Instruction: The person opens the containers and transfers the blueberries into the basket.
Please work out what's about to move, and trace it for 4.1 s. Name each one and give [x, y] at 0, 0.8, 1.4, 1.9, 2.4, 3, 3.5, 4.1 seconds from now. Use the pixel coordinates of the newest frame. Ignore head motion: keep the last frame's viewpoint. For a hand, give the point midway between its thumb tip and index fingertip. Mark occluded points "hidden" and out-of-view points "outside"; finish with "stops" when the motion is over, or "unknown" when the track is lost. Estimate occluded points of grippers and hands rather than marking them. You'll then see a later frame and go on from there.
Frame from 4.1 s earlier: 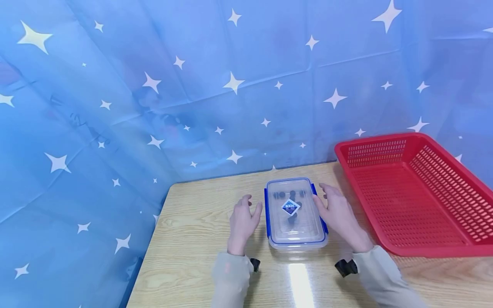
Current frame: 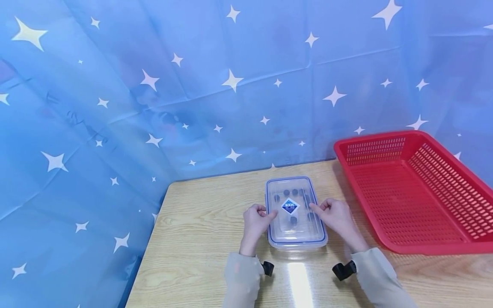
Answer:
clear lid with blue seal and diamond label: [293, 210] [290, 206] [271, 208] [249, 215] [227, 227] [213, 246] [213, 254] [213, 256]
left hand: [278, 212] [273, 207] [254, 209] [232, 217] [210, 231] [199, 249] [200, 256] [200, 258]
right hand: [323, 208] [320, 203] [300, 205] [278, 212] [256, 223] [241, 244] [239, 253] [240, 256]

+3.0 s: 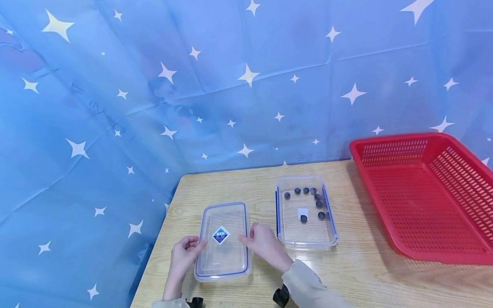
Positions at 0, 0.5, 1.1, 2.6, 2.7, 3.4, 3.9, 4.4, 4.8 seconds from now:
left hand: [209, 241] [209, 248] [210, 250] [252, 205] [259, 204] [283, 205] [287, 208] stops
right hand: [251, 240] [248, 248] [249, 251] [297, 205] [300, 205] [305, 208] [307, 212] [307, 216] [309, 218]

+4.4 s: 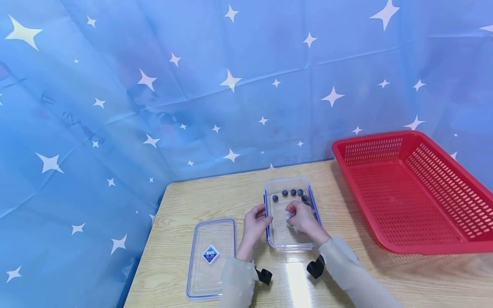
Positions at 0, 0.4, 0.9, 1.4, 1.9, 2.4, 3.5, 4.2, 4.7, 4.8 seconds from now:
blueberry: [290, 219] [290, 218] [289, 213] [293, 199] [312, 183] [343, 167] [372, 154] [373, 162] [357, 180] hidden
right hand: [295, 218] [297, 219] [293, 213] [298, 199] [317, 183] [348, 166] [379, 150] [379, 158] stops

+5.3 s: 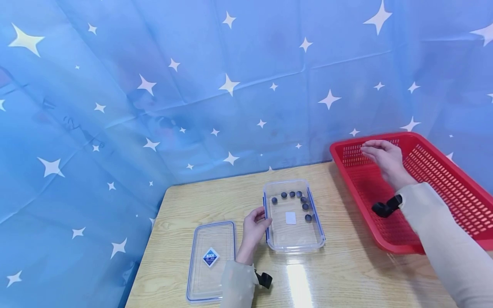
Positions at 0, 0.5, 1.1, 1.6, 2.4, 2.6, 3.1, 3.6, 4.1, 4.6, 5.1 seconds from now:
blueberry: [274, 201] [274, 201] [274, 201] [274, 201] [274, 201] [274, 201] [274, 201] [274, 201] [273, 201] [272, 199] [271, 188]
right hand: [372, 144] [356, 141] [331, 155] [307, 170] [284, 184] [283, 186] [279, 190] [276, 194] [278, 199] [279, 200] [277, 187]

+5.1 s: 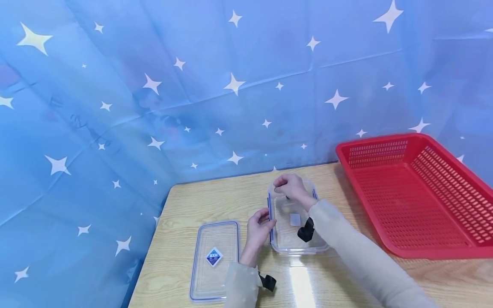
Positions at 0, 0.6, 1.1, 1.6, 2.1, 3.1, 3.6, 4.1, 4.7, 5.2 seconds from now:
blueberry: [276, 188] [292, 171] [312, 164] [339, 152] [361, 153] [364, 175] [365, 186] stops
right hand: [282, 188] [298, 170] [319, 162] [345, 151] [368, 149] unknown

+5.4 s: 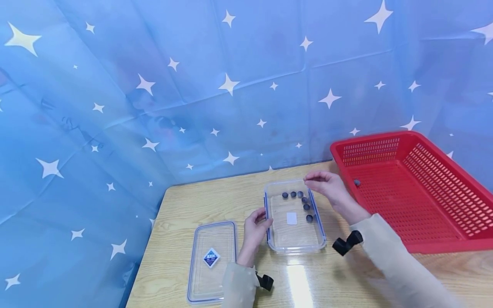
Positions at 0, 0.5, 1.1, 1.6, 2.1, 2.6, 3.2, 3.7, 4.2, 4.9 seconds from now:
blueberry: [309, 218] hidden hidden hidden [299, 215] [296, 217] [295, 219] [291, 217] [292, 209] [317, 192]
right hand: [312, 179] [303, 199] [303, 206] [302, 209] [299, 211] [300, 218] [301, 221] [295, 218] [298, 210] [324, 191]

